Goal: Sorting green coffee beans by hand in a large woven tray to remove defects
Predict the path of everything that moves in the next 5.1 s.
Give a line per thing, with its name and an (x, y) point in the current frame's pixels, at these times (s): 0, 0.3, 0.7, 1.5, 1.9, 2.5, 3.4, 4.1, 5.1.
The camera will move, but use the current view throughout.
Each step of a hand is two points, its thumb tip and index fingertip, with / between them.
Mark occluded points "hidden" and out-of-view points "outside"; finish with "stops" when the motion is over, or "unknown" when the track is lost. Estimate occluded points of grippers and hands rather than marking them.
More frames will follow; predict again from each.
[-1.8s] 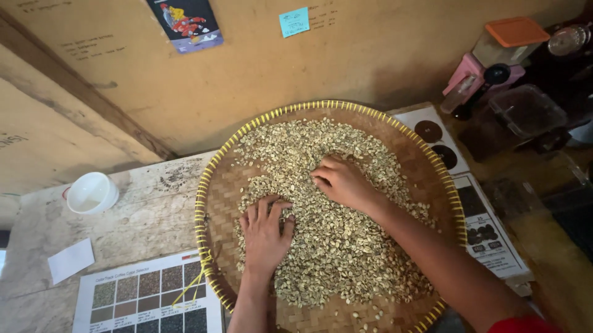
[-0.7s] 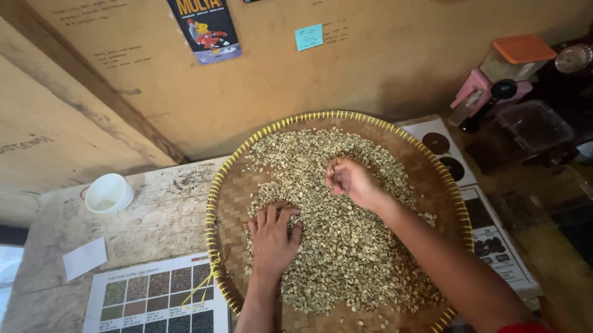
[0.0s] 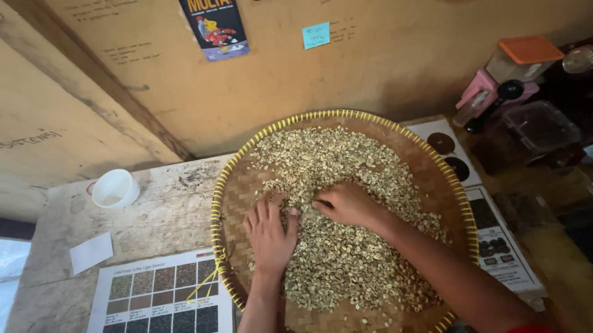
left hand: (295, 210)/(285, 195) (317, 220)/(306, 201) (324, 234)/(325, 221) (311, 225)/(313, 212) (312, 225)/(311, 210) (311, 226)/(310, 212) (296, 213)/(298, 203) stops
right hand: (319, 201)/(315, 197) (355, 166)/(353, 168) (349, 241)/(341, 236) (338, 261)/(335, 265) (358, 242)/(355, 248) (327, 231)/(323, 228) (322, 260)/(318, 263) (325, 248)/(313, 254) (336, 275)/(326, 285)

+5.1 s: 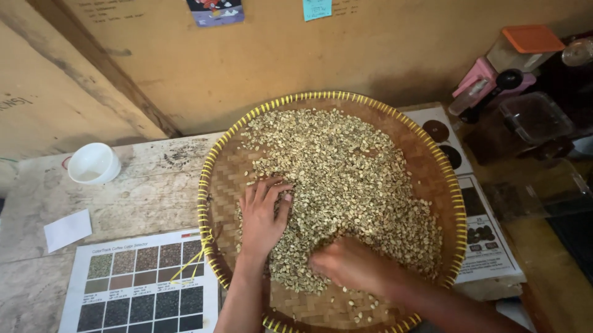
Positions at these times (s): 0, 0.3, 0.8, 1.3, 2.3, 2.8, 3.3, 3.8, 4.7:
left hand: (288, 197)/(290, 187) (294, 199)/(297, 189) (326, 223)/(328, 205) (340, 248)/(343, 216) (333, 231)/(335, 213) (330, 230)/(332, 208) (300, 205)/(303, 194) (278, 194)/(284, 187) (291, 197)/(292, 188)
right hand: (325, 259)/(315, 268) (348, 237)/(343, 239) (360, 272)/(348, 270) (352, 273)/(348, 273) (398, 240)/(400, 247) (564, 171)/(538, 171) (370, 272)/(365, 264) (321, 243)/(304, 230) (327, 209)/(316, 193)

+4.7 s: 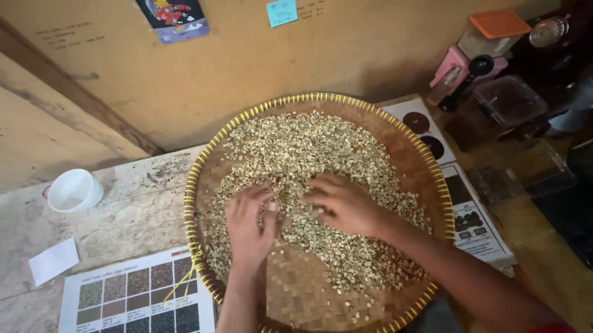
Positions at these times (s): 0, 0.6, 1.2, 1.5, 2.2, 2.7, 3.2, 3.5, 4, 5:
left hand: (278, 203)/(277, 194) (299, 220)/(310, 204) (304, 214)/(304, 201) stops
right hand: (315, 211)/(302, 197) (365, 193)/(358, 181) (329, 286)/(333, 282) (323, 297)/(322, 280) (355, 287)/(343, 283) (350, 289)/(347, 285) (371, 264)/(372, 266) (379, 261)/(380, 258) (354, 304)/(347, 300) (372, 303)/(360, 298)

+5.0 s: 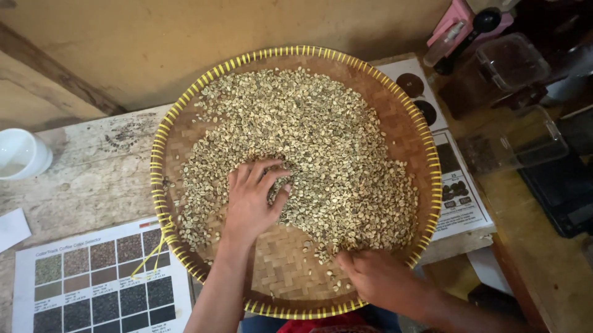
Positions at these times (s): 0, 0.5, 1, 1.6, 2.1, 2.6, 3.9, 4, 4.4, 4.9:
pile of green coffee beans: (295, 158) (295, 158) (295, 158) (295, 158) (295, 158) (295, 158) (299, 165) stops
left hand: (288, 185)/(288, 172) (289, 184)/(289, 172) (288, 185)/(289, 172) (288, 184)/(289, 171) (288, 185)/(289, 171) (291, 186)/(292, 174) (270, 177)/(271, 164) (262, 173)/(262, 160) (251, 163)/(237, 142) (253, 164)/(245, 147)
right hand: (357, 272)/(345, 268) (370, 252)/(375, 252) (352, 261)/(340, 254) (365, 259)/(334, 256) (347, 251)/(347, 255) (383, 191)/(375, 205) (328, 176)/(339, 140) (308, 191)/(309, 156) (307, 124)/(307, 97) (303, 189)/(292, 170)

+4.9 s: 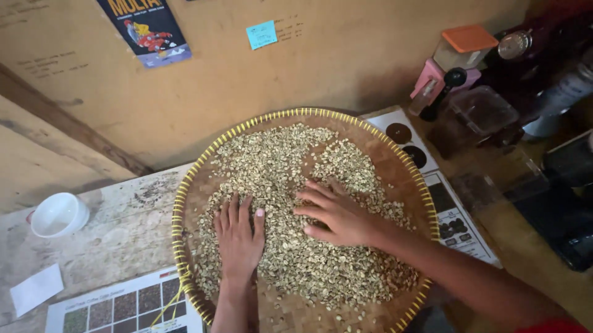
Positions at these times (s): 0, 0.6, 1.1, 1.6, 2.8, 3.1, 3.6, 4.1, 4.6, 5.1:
pile of green coffee beans: (301, 215) (301, 206) (304, 200) (299, 205) (303, 205) (302, 205) stops
left hand: (258, 212)/(251, 197) (240, 210)/(244, 202) (214, 219)/(222, 207) (318, 235)/(315, 215) (271, 225)/(273, 214) (274, 222)/(278, 211) stops
right hand: (304, 233)/(294, 216) (291, 265)/(282, 255) (242, 248)/(243, 225) (326, 209)/(319, 202) (335, 202)/(332, 182) (333, 212)/(328, 204) (311, 241)/(310, 241) (312, 227)/(314, 227) (326, 230)/(322, 230) (314, 285)/(305, 287)

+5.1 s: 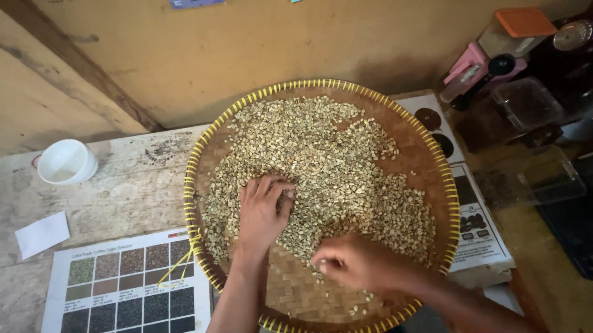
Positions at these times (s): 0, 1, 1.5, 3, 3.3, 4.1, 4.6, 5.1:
left hand: (289, 195)/(292, 188) (290, 195)/(292, 188) (288, 195)/(293, 188) (318, 217)/(319, 197) (311, 208)/(313, 193) (287, 194)/(293, 182) (279, 192)/(279, 185) (279, 192)/(278, 186)
right hand: (327, 264)/(317, 265) (328, 269)/(307, 271) (335, 271)/(313, 271) (371, 205)/(366, 200) (367, 205)/(363, 202) (344, 252)/(334, 249) (317, 225)/(306, 222) (317, 219)/(311, 213)

